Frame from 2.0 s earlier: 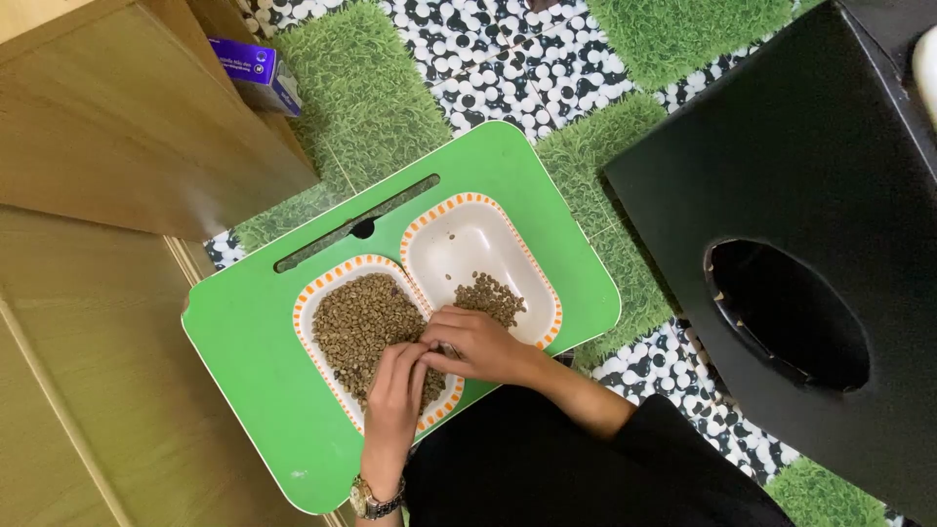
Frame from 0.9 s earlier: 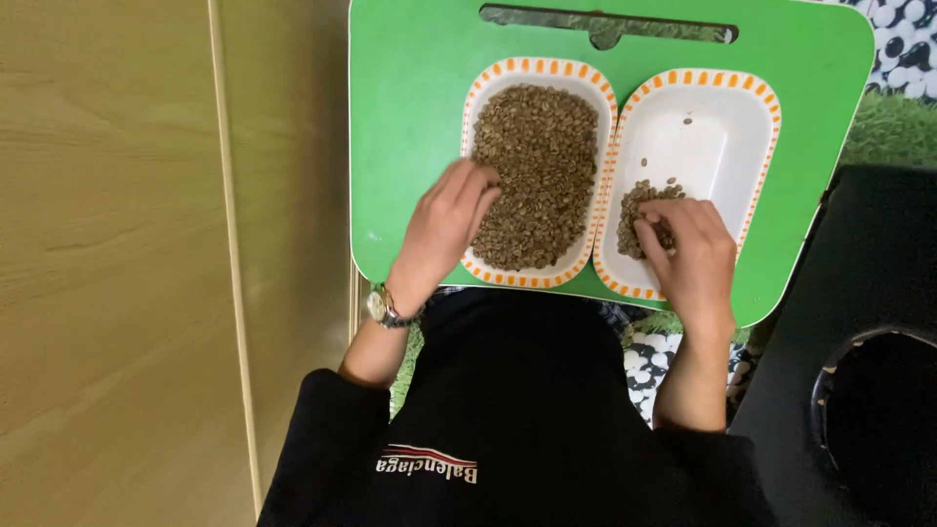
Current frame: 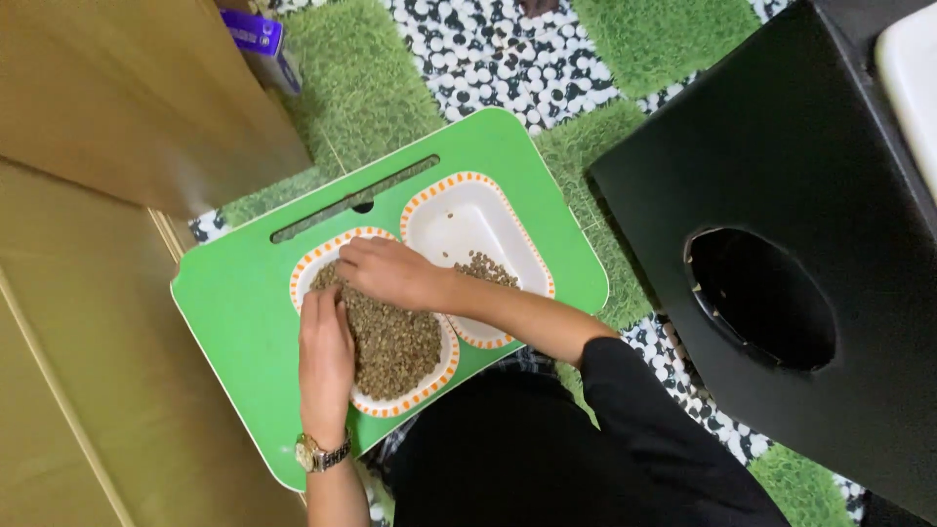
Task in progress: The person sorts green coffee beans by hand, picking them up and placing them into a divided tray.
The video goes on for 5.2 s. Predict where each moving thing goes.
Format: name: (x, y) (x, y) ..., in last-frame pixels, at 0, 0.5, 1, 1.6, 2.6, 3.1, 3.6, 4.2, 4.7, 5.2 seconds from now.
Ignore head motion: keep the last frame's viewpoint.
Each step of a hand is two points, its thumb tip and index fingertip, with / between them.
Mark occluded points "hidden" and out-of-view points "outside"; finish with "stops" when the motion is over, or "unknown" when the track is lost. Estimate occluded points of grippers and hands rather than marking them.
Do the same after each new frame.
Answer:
green coffee bean: hidden hidden (340, 294) (347, 302) (455, 276) hidden hidden hidden hidden hidden
green coffee bean: hidden hidden hidden hidden hidden (391, 323) (390, 322) (390, 319) (388, 324) (417, 291)
left hand: (343, 306)/(343, 289) (349, 304)/(347, 292) (337, 316)/(331, 300) (343, 313)/(339, 305) (359, 319)/(363, 313) (398, 328)/(394, 320) (390, 332)/(385, 324) (390, 332)/(385, 322) (392, 332)/(385, 324) (383, 305)/(368, 294)
right hand: (348, 276)/(348, 271) (355, 290)/(353, 281) (355, 301)/(337, 294) (365, 306)/(345, 295) (462, 283)/(459, 274) (431, 310)/(428, 294) (397, 325)/(399, 318) (396, 316)/(397, 309) (393, 329)/(393, 317) (424, 294)/(423, 292)

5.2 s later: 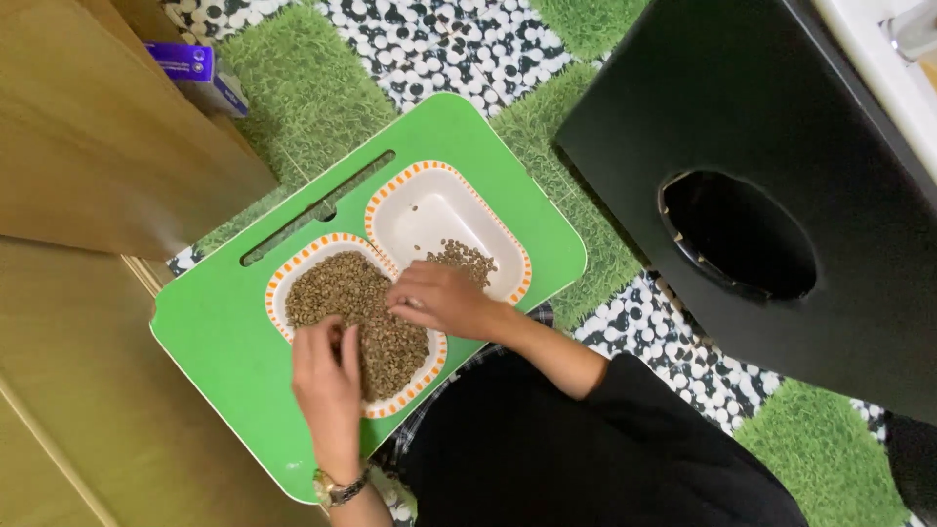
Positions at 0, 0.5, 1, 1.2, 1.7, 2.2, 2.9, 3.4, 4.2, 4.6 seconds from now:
left hand: (356, 327)/(339, 318) (315, 340)/(305, 325) (298, 346)/(284, 327) (298, 338)/(290, 326) (303, 338)/(296, 332) (317, 338)/(312, 343) (399, 334)/(395, 327) (420, 292)/(443, 277) (370, 320)/(357, 314) (320, 347)/(305, 337)
right hand: (397, 307)/(396, 306) (394, 310)/(384, 291) (314, 322)/(294, 317) (315, 320)/(314, 311) (311, 328)/(317, 318) (319, 328)/(317, 319) (443, 286)/(442, 280) (457, 292)/(469, 287) (438, 292)/(447, 282) (352, 335)/(348, 318)

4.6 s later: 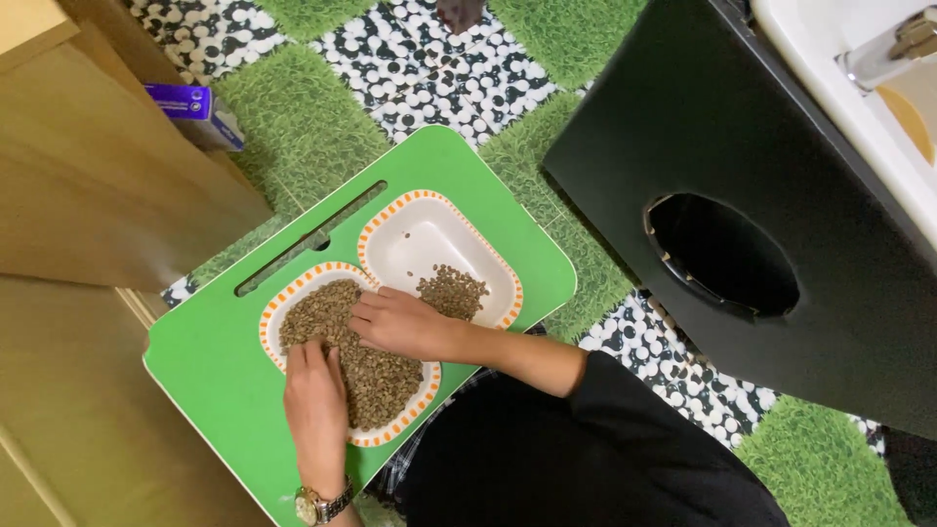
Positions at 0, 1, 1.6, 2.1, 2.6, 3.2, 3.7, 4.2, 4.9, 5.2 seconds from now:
left hand: (335, 352)/(320, 342) (336, 355)/(330, 352) (336, 355)/(331, 347) (337, 356)/(330, 347) (335, 352)/(328, 346) (356, 352)/(356, 346) (423, 335)/(432, 319) (407, 356)/(409, 354) (303, 339)/(298, 331) (317, 331)/(311, 330)
right hand: (365, 340)/(360, 324) (364, 341)/(362, 329) (364, 335)/(363, 327) (363, 335)/(362, 326) (361, 330)/(363, 325) (431, 304)/(421, 294) (454, 298)/(448, 294) (395, 312)/(389, 307) (338, 314)/(327, 306) (332, 310)/(338, 302)

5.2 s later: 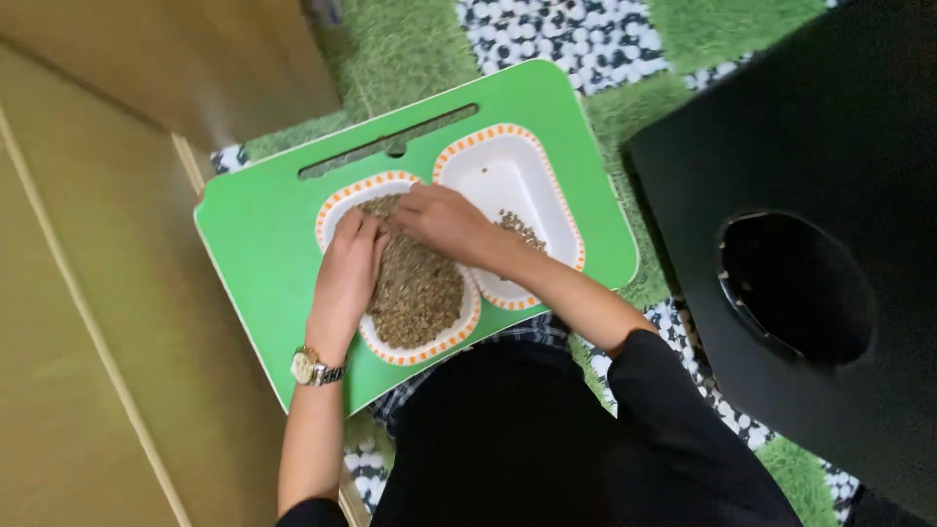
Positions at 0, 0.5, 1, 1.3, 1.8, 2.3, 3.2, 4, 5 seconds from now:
green coffee bean: hidden hidden hidden hidden (430, 262) (429, 271) (446, 273) hidden hidden
left hand: (389, 240)/(383, 237) (394, 242)/(388, 241) (393, 241)/(387, 245) (400, 246)/(395, 252) (434, 275)/(429, 265) (437, 280)/(429, 273) (459, 280)/(448, 266) (373, 281)/(366, 264) (363, 284)/(362, 270)
right hand: (401, 227)/(408, 221) (401, 233)/(401, 232) (439, 234)/(443, 236) (510, 241)/(519, 237) (432, 266)/(441, 261) (437, 278)/(438, 271) (449, 279)/(455, 272) (390, 275)/(388, 255) (397, 263)/(395, 259)

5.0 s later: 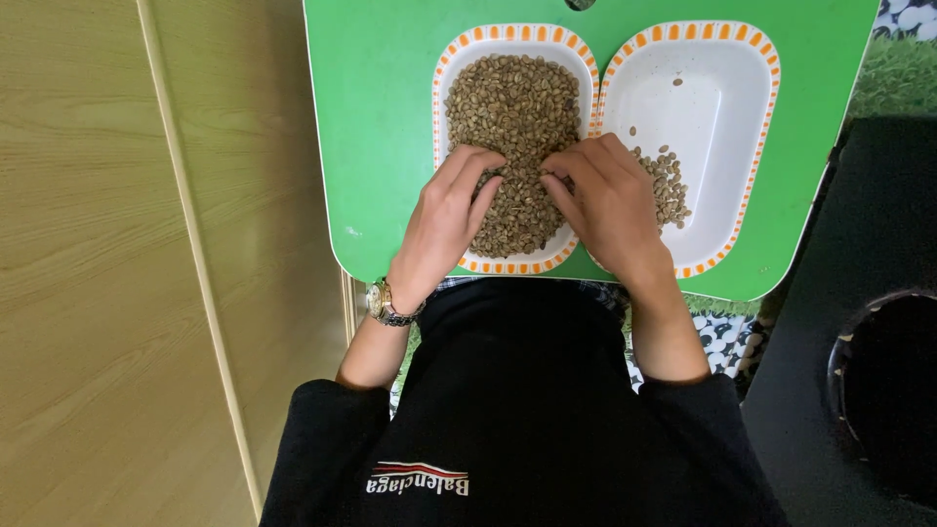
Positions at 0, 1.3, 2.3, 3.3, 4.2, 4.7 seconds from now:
left hand: (497, 178)/(505, 161) (682, 245)/(667, 238) (535, 189)/(532, 177) (546, 200)/(538, 192) (629, 234)/(618, 220) (510, 215)/(499, 200)
right hand: (546, 171)/(548, 166) (692, 216)/(695, 212) (577, 188)/(576, 178) (598, 189)/(602, 182) (627, 229)/(633, 229) (583, 213)/(597, 183)

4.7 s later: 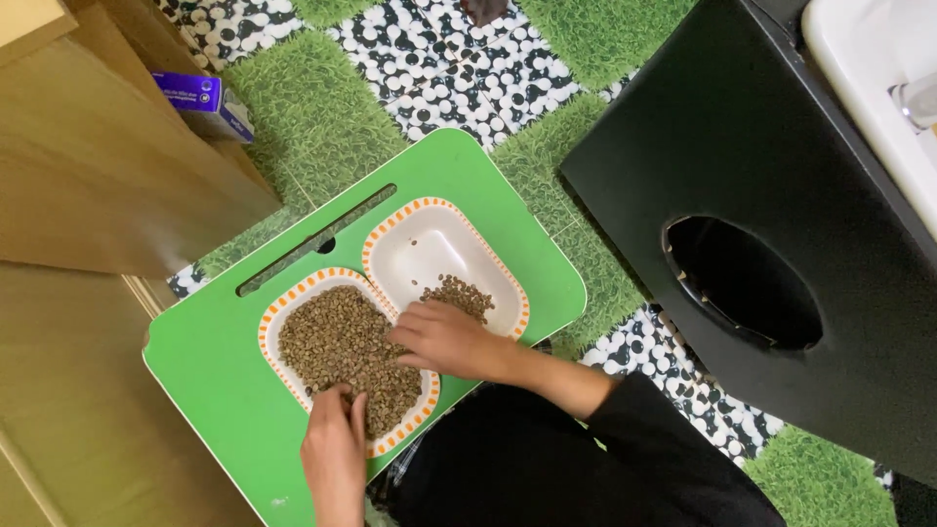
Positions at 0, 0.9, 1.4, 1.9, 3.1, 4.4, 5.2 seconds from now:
left hand: (360, 399)/(346, 394) (322, 394)/(312, 375) (321, 397)/(315, 388) (307, 399)/(305, 393) (389, 372)/(384, 370) (297, 378)/(297, 365) (397, 373)/(395, 361)
right hand: (399, 362)/(392, 336) (342, 369)/(335, 361) (351, 366)/(343, 359) (327, 367)/(329, 364) (438, 320)/(446, 316) (319, 353)/(304, 351) (417, 333)/(419, 327)

